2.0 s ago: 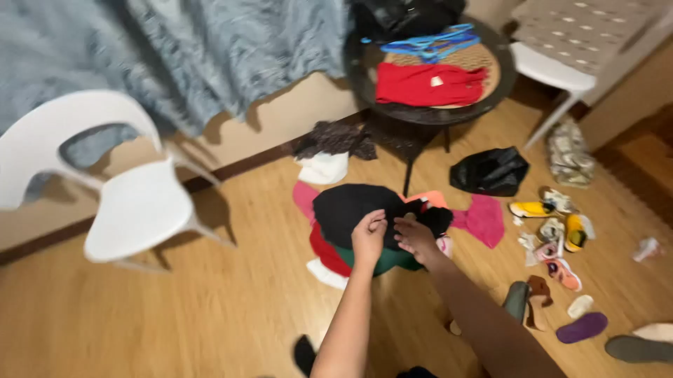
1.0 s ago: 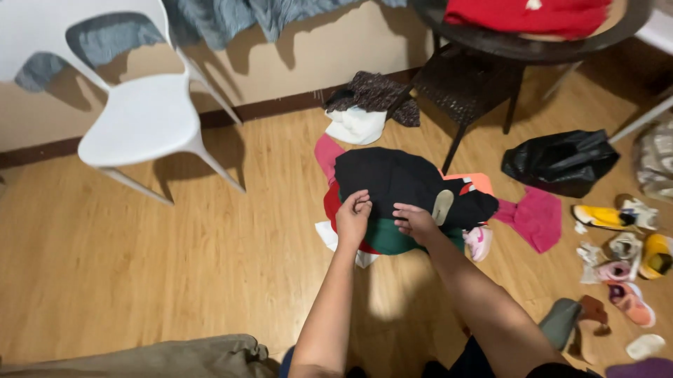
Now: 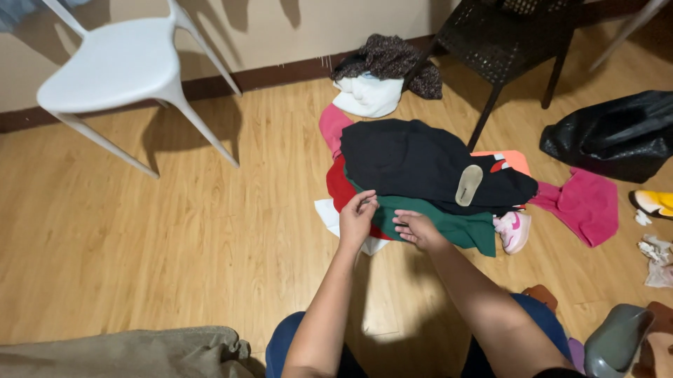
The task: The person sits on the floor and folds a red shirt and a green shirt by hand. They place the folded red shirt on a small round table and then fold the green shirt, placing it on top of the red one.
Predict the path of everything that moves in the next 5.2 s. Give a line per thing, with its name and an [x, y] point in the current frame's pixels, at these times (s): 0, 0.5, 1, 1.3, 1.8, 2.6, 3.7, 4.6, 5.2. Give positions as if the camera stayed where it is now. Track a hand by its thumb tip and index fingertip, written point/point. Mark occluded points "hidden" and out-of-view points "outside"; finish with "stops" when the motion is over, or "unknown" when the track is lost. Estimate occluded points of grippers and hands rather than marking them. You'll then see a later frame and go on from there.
red garment with elastic waistband: [340, 184] [340, 184] [340, 184] [340, 184] [340, 184] [335, 189] [363, 191] [377, 219] [373, 210]
left hand: [375, 205]/[375, 193] [359, 212]/[357, 202] [338, 213]/[337, 205] [342, 212]/[341, 203] [351, 217]/[351, 207] [355, 214]/[355, 205] [370, 190]/[360, 173] [379, 148]/[374, 141] [369, 146]/[365, 143]
right hand: [399, 217]/[397, 211] [381, 228]/[379, 225] [373, 234]/[376, 235] [370, 242]/[372, 240] [373, 237]/[377, 233] [370, 230]/[370, 227] [383, 169]/[391, 161] [403, 197]/[403, 194] [382, 197]/[384, 200]

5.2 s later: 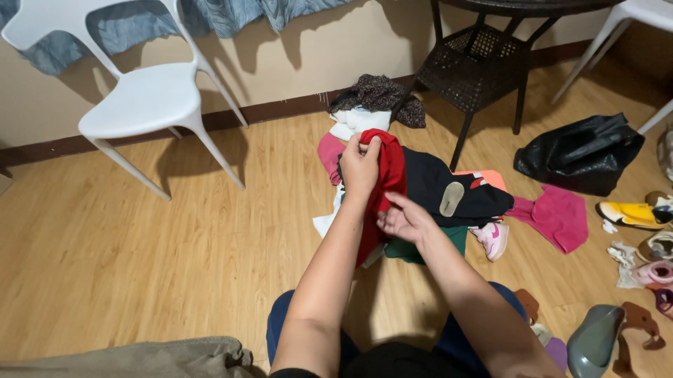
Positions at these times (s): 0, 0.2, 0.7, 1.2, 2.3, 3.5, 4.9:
red garment with elastic waistband: [386, 181] [379, 199] [379, 219] [376, 216] [367, 199] [368, 188] [389, 189]
left hand: [377, 140]/[373, 140] [381, 150]/[373, 148] [394, 162]/[391, 142] [369, 147]/[369, 146] [323, 127]/[327, 119] [321, 123]/[323, 119] [353, 169]/[346, 167]
right hand: [388, 195]/[390, 200] [394, 174]/[402, 172] [390, 146]/[393, 136] [384, 176]/[392, 153] [412, 181]/[410, 170] [422, 137]/[423, 123] [436, 135]/[433, 128]

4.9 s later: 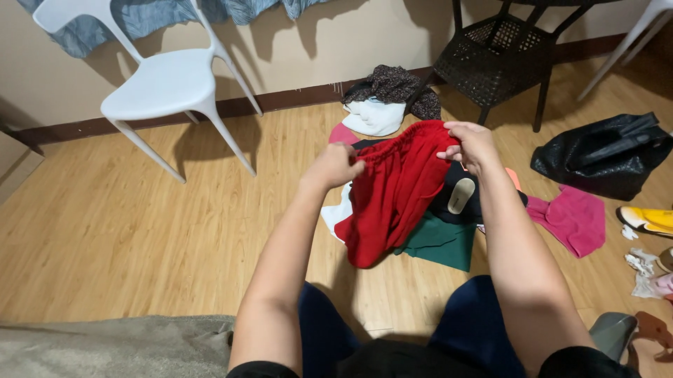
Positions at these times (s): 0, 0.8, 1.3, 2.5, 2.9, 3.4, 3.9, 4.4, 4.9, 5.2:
red garment with elastic waistband: [393, 189] [400, 192] [397, 185] [393, 191] [396, 190] [405, 188] [418, 185] [408, 200] [410, 208] [410, 215]
left hand: [360, 164]/[353, 161] [371, 157]/[375, 162] [387, 137]/[374, 123] [390, 126]/[390, 118] [378, 122]/[385, 123] [368, 118]/[387, 135] [373, 116]/[407, 133] [387, 124]/[421, 128] [409, 124]/[425, 146] [409, 128]/[428, 152]
right hand: [451, 131]/[448, 124] [454, 135]/[456, 118] [446, 141]/[442, 134] [424, 145]/[428, 127] [438, 141]/[435, 127] [454, 138]/[453, 123] [469, 126]/[471, 101] [455, 117]/[460, 92] [430, 156]/[436, 118] [434, 153]/[427, 129]

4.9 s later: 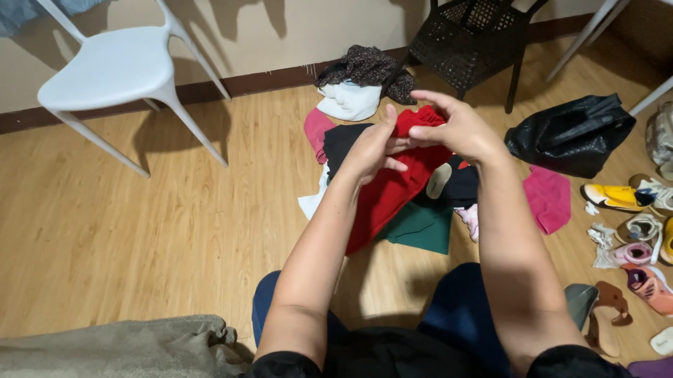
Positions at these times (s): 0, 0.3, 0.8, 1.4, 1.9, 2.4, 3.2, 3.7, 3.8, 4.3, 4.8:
red garment with elastic waistband: [393, 187] [393, 194] [393, 187] [410, 166] [394, 167] [377, 202] [382, 196] [400, 182] [403, 182] [417, 175] [418, 176]
left hand: [391, 100]/[406, 123] [391, 104]/[409, 130] [360, 123]/[386, 142] [370, 109]/[402, 133] [362, 105]/[389, 129] [364, 115]/[393, 141] [351, 116]/[380, 140] [372, 143]/[384, 163] [375, 143]/[388, 157] [399, 168]/[397, 200] [403, 168]/[402, 185]
right hand: [412, 133]/[417, 94] [416, 131]/[408, 105] [443, 120]/[435, 106] [477, 93]/[457, 81] [437, 104]/[453, 67] [399, 129]/[389, 116] [410, 137]/[405, 130] [436, 127]/[437, 114] [440, 122]/[443, 108] [462, 106]/[468, 94] [456, 107]/[465, 96]

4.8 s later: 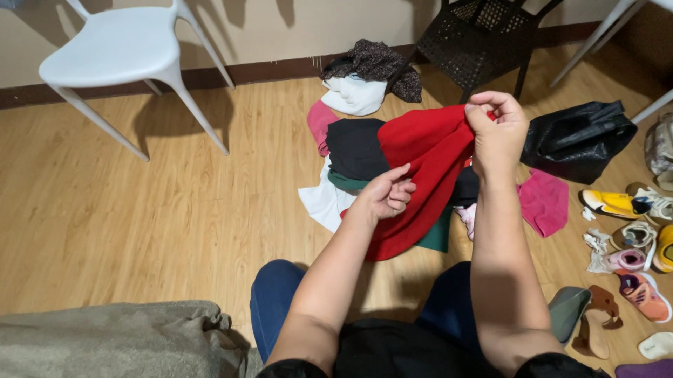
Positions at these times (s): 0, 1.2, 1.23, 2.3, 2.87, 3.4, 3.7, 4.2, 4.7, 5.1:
red garment with elastic waistband: [425, 173] [415, 174] [414, 175] [406, 167] [403, 170] [400, 168] [392, 166] [396, 178] [392, 176] [395, 183]
left hand: [409, 165]/[406, 182] [366, 151]/[363, 154] [368, 151]/[365, 155] [368, 138]/[370, 141] [363, 136]/[366, 138] [347, 125]/[348, 126] [346, 131]/[335, 130] [352, 141]/[347, 134] [355, 146]/[352, 144] [364, 164]/[371, 142]
right hand: [467, 107]/[477, 96] [475, 111]/[470, 80] [474, 110]/[469, 79] [468, 100]/[467, 74] [462, 97]/[470, 74] [457, 108]/[462, 82] [447, 111]/[440, 88] [447, 95]/[437, 77] [430, 101]/[421, 87] [443, 99]/[429, 87]

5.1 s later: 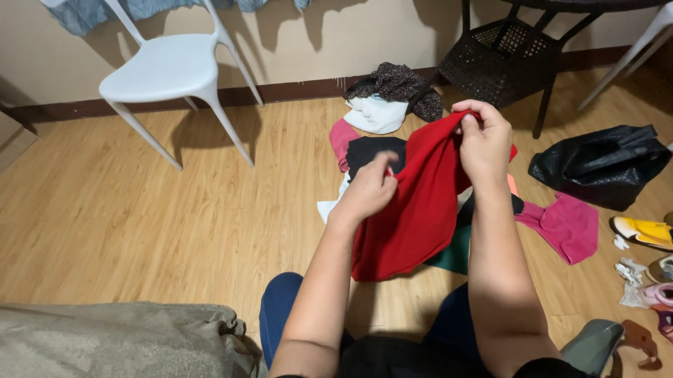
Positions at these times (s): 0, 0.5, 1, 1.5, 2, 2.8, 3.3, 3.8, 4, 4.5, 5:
red garment with elastic waistband: [419, 200] [399, 223] [390, 212] [388, 211] [370, 214] [373, 209] [377, 200] [392, 204] [382, 198] [379, 196] [386, 192]
left hand: [388, 180]/[396, 159] [389, 162]/[393, 167] [372, 152]/[379, 153] [365, 149]/[371, 151] [354, 153]/[358, 153] [328, 156]/[315, 138] [338, 168]/[320, 133] [345, 176]/[321, 149] [340, 165]/[339, 143] [345, 157]/[347, 147] [340, 160]/[347, 142]
right hand: [467, 119]/[454, 108] [435, 146]/[427, 130] [420, 198]/[421, 195] [444, 175]/[422, 191] [413, 188]/[397, 207] [424, 172]/[429, 178] [408, 178]/[409, 149] [421, 165]/[419, 154] [419, 176]/[433, 150] [433, 165]/[431, 148] [435, 165]/[434, 146]

